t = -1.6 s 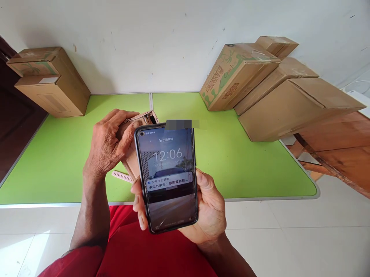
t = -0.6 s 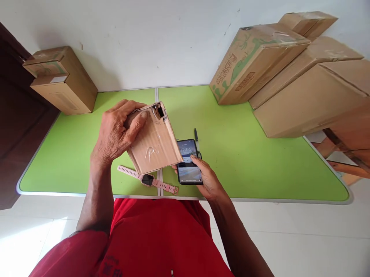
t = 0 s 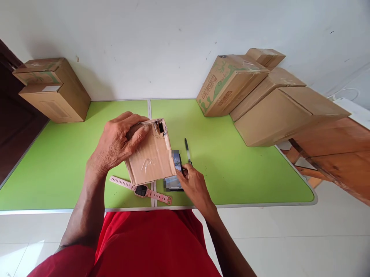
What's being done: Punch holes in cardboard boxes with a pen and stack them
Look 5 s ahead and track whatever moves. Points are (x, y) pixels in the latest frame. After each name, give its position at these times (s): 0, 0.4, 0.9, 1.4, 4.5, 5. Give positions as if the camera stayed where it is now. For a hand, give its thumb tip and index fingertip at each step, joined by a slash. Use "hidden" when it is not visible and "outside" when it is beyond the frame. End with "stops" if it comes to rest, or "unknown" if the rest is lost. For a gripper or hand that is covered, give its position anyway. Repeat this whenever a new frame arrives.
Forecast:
plain brown cardboard box: (150, 152) (144, 139) (137, 130) (137, 126) hidden (38, 120)
plain brown cardboard box: (286, 117) (286, 117) (286, 117) (286, 117) (295, 125) (171, 119)
left hand: (147, 126)/(151, 125) (129, 113)/(130, 109) (80, 121)/(93, 108) (112, 166)/(70, 139) (255, 94)/(263, 108) unknown
right hand: (177, 170)/(179, 169) (131, 169)/(164, 138) (150, 126)/(150, 120) (155, 115)/(140, 121) (251, 143)/(291, 134) (172, 152)/(167, 126)

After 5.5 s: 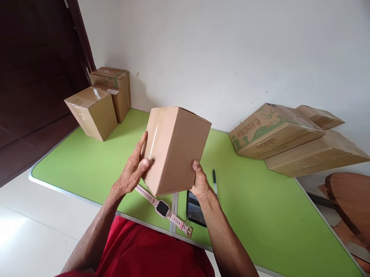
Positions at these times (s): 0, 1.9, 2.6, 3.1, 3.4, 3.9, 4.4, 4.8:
black and clear pen: (215, 183) hidden hidden hidden hidden (218, 188) (357, 208) (325, 237)
plain brown cardboard box: (173, 150) (192, 175) (190, 193) (190, 197) (192, 183) (198, 180) (202, 190) (189, 191)
left hand: (146, 161)/(145, 133) (180, 163)/(183, 132) (188, 163)/(189, 153) (193, 177)/(202, 153) (191, 167)/(193, 144) (197, 167)/(198, 140) (199, 176)/(201, 147) (191, 176)/(194, 146)
right hand: (191, 161)/(176, 158) (226, 164)/(215, 148) (202, 167)/(202, 165) (195, 166)/(200, 170) (234, 159)/(219, 157) (222, 190)/(210, 180) (281, 180)/(283, 183) (216, 186)/(214, 182)

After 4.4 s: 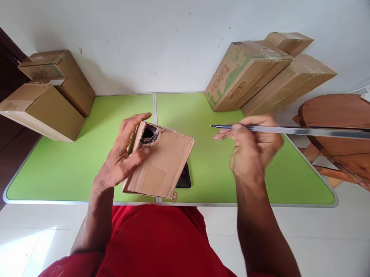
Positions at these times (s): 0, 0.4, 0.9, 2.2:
black and clear pen: (289, 130) (215, 176) (210, 177) (199, 162)
plain brown cardboard box: (158, 161) (146, 167) (144, 166) (147, 159)
left hand: (151, 149)/(151, 118) (144, 151)/(143, 119) (142, 152)/(141, 118) (138, 150)/(135, 117)
right hand: (236, 125)/(238, 127) (155, 155)/(147, 152) (154, 154)/(145, 155) (205, 156)/(192, 151)

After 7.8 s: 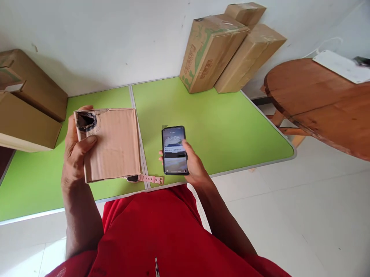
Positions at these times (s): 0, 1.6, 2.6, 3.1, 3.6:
black smartphone: (175, 150) (163, 148) stops
plain brown cardboard box: (110, 145) (46, 150) (6, 175) outside hidden
left hand: (98, 139)/(92, 111) outside (25, 188)/(1, 196) unknown
right hand: (179, 138)/(167, 145) (73, 166)/(73, 144) (55, 188)/(41, 172) (38, 173)/(31, 155) (109, 108)/(109, 96)

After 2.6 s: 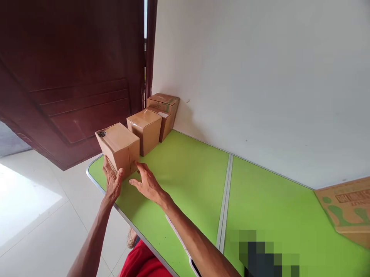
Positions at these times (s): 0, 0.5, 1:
plain brown cardboard box: (119, 149) (124, 136) hidden
right hand: (128, 182)/(131, 162) (131, 164)/(137, 148) (237, 178)/(240, 164)

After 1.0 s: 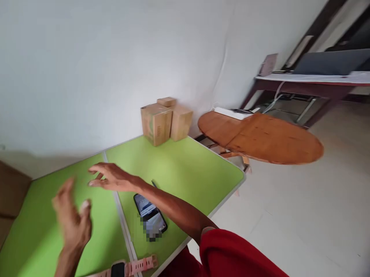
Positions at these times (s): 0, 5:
green-printed cardboard box: (156, 124) (100, 201)
right hand: (85, 190)/(84, 176) (108, 237)/(116, 196)

